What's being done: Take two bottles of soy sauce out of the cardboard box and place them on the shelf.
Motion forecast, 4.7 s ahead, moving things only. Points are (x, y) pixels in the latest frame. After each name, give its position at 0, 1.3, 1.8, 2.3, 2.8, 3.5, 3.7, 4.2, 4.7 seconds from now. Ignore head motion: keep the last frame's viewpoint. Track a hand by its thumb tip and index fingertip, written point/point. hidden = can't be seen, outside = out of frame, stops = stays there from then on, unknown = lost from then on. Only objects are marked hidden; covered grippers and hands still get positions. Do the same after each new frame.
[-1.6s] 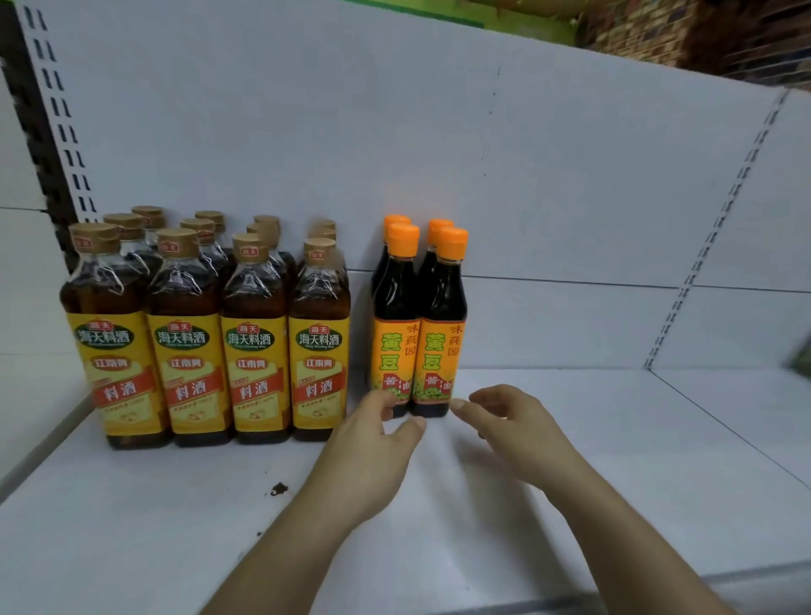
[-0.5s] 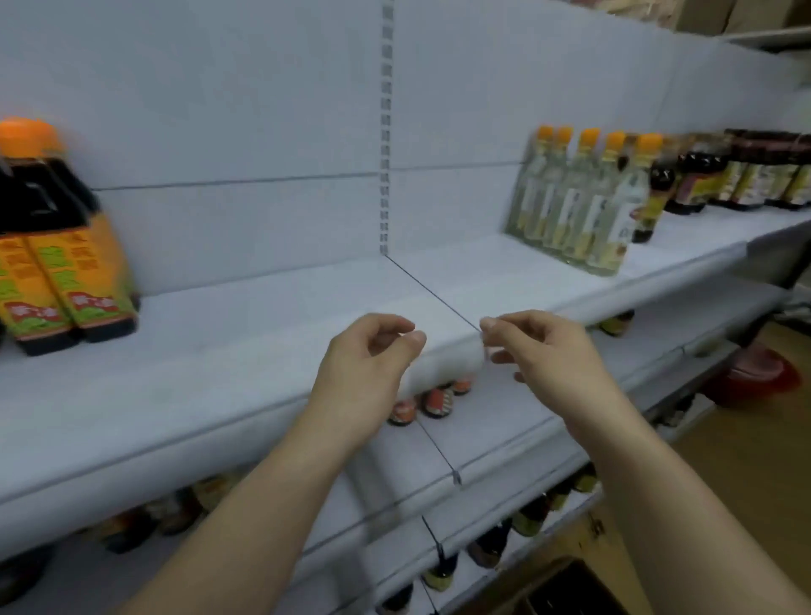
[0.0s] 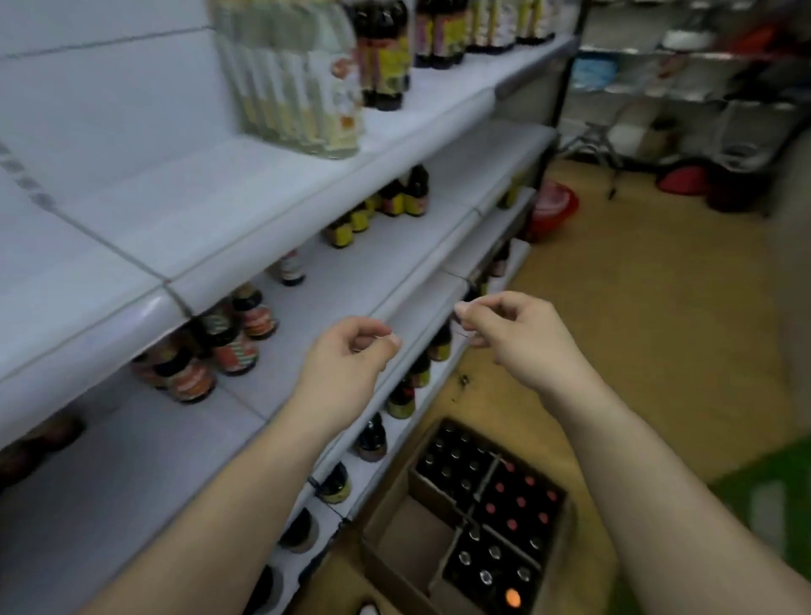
orange-capped soy sauce bottle: (508, 597) (508, 597) (508, 597) (508, 597) (505, 608) (512, 607) (517, 607) (536, 599) (584, 593)
left hand: (395, 333)/(393, 332) (529, 470)/(520, 472) (506, 578)/(508, 589) outside outside outside outside outside outside
right hand: (458, 300)/(463, 315) (580, 451)/(583, 454) (534, 544)/(538, 542) (526, 604)/(521, 590) (509, 612)/(503, 593) (521, 613)/(513, 599) (525, 613)/(518, 598) (543, 604)/(538, 588) (584, 595)/(579, 575)

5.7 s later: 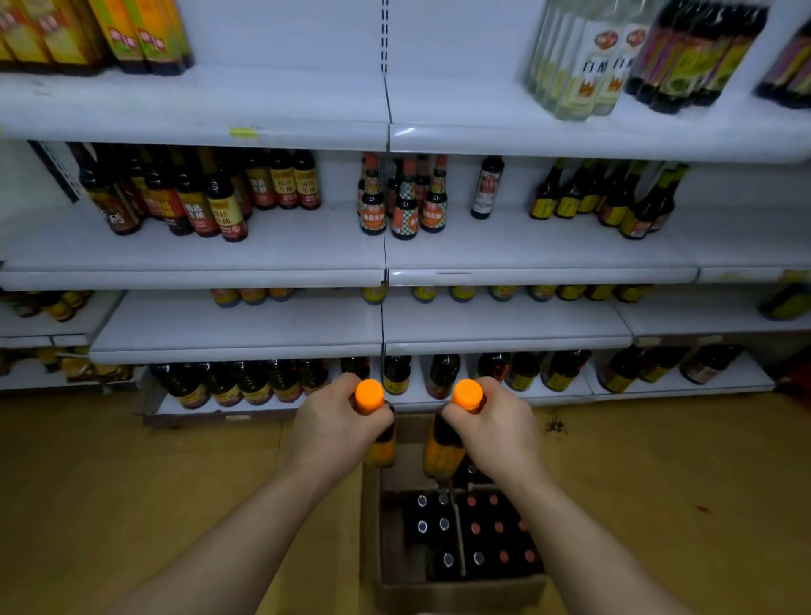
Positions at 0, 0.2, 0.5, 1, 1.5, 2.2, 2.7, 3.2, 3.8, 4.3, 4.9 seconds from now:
orange-capped soy sauce bottle: (378, 431) (343, 408) (272, 375) (120, 312) (37, 249) (69, 80) outside outside outside stops
orange-capped soy sauce bottle: (449, 435) (415, 410) (346, 374) (209, 310) (125, 231) (144, 63) outside outside outside stops
left hand: (390, 406)/(368, 409) (357, 380)/(334, 386) (290, 341)/(259, 349) (146, 252)/(102, 269) (49, 165)/outside outside/(27, 24) outside outside outside outside outside
right hand: (449, 407)/(465, 414) (420, 380)/(436, 387) (354, 335)/(375, 347) (215, 245)/(247, 263) (113, 147)/(162, 162) outside/(155, 4) outside outside outside outside outside

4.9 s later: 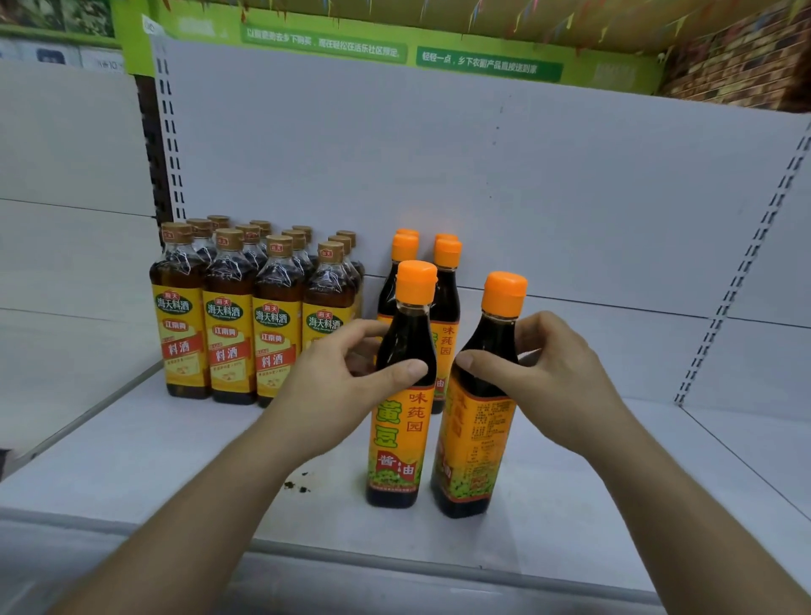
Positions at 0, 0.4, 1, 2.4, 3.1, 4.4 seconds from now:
orange-capped soy sauce bottle: (403, 387) (402, 387) (404, 387) (393, 348) (393, 343) (386, 331)
orange-capped soy sauce bottle: (480, 397) (474, 388) (471, 387) (439, 354) (438, 348) (442, 353)
left hand: (421, 363)/(406, 327) (407, 422)/(390, 376) (402, 454)/(381, 408) (392, 397)/(386, 376) (390, 389)/(382, 371) (413, 423)/(401, 407)
right hand: (463, 349)/(501, 340) (484, 350)/(471, 331) (455, 441)/(478, 399) (426, 392)/(444, 366) (426, 385)/(441, 360) (469, 426)/(476, 433)

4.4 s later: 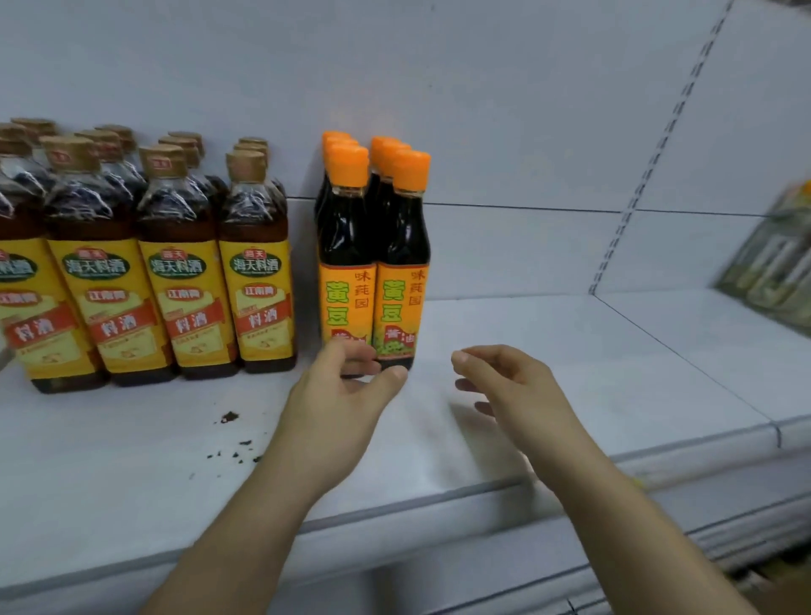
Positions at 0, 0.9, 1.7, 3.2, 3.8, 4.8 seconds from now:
left hand: (399, 363)/(376, 347) outside outside outside outside outside
right hand: (455, 353)/(458, 357) outside outside outside outside outside

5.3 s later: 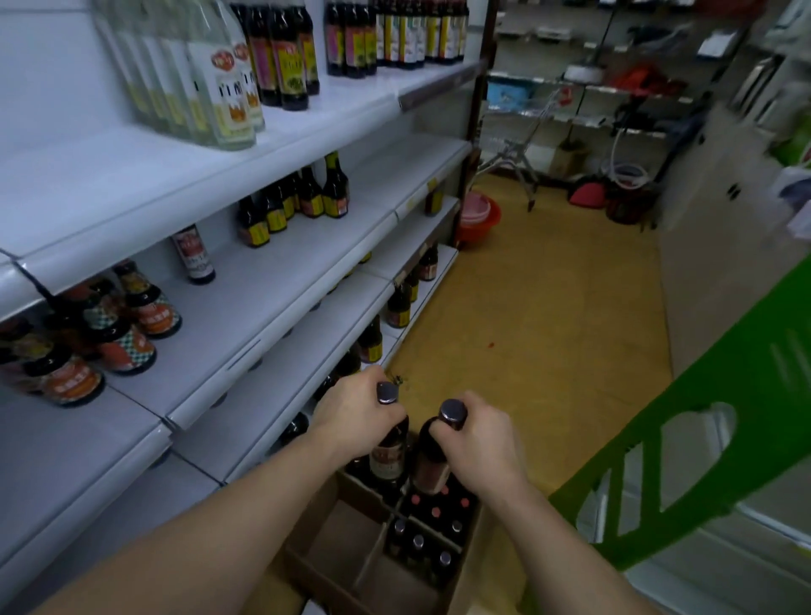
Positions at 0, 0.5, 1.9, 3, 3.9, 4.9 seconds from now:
gray-capped soy sauce bottle with red and white label: (389, 440) (385, 382) hidden hidden outside outside
gray-capped soy sauce bottle with red and white label: (436, 453) (447, 388) hidden outside outside outside
left hand: (398, 405)/(383, 401) (384, 343)/(371, 339) unknown
right hand: (440, 423)/(453, 424) (442, 347)/(453, 347) unknown

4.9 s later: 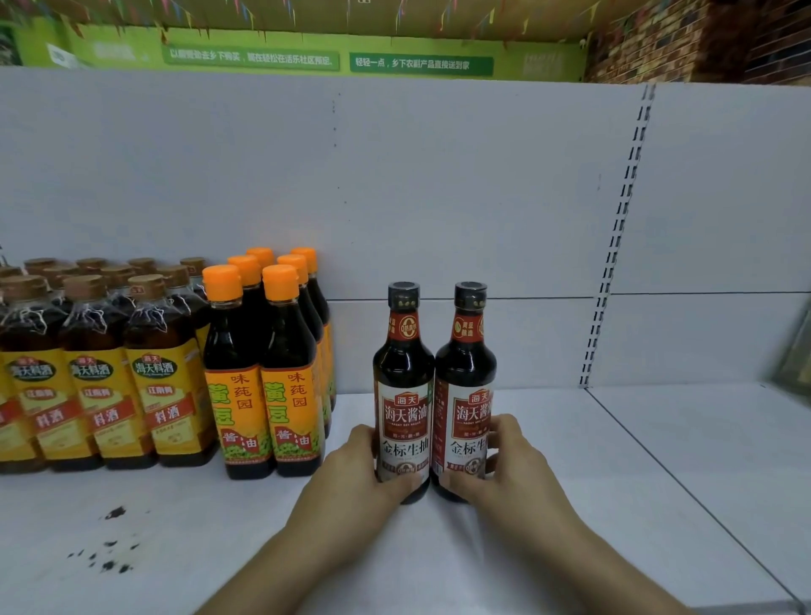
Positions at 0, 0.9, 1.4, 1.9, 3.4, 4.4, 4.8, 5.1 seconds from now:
gray-capped soy sauce bottle with red and white label: (404, 394) (385, 359) (382, 344) (378, 336) stops
gray-capped soy sauce bottle with red and white label: (464, 394) (435, 358) (427, 345) (421, 337) stops
left hand: (421, 470)/(390, 431) (399, 416)/(371, 396) (395, 397)/(369, 385) (392, 387)/(368, 375) (387, 412)/(359, 406) (365, 611)/(356, 574) outside outside
right hand: (443, 474)/(472, 430) (417, 421)/(448, 397) (410, 406)/(439, 387) (405, 395)/(433, 378) (420, 409)/(425, 412) outside outside outside

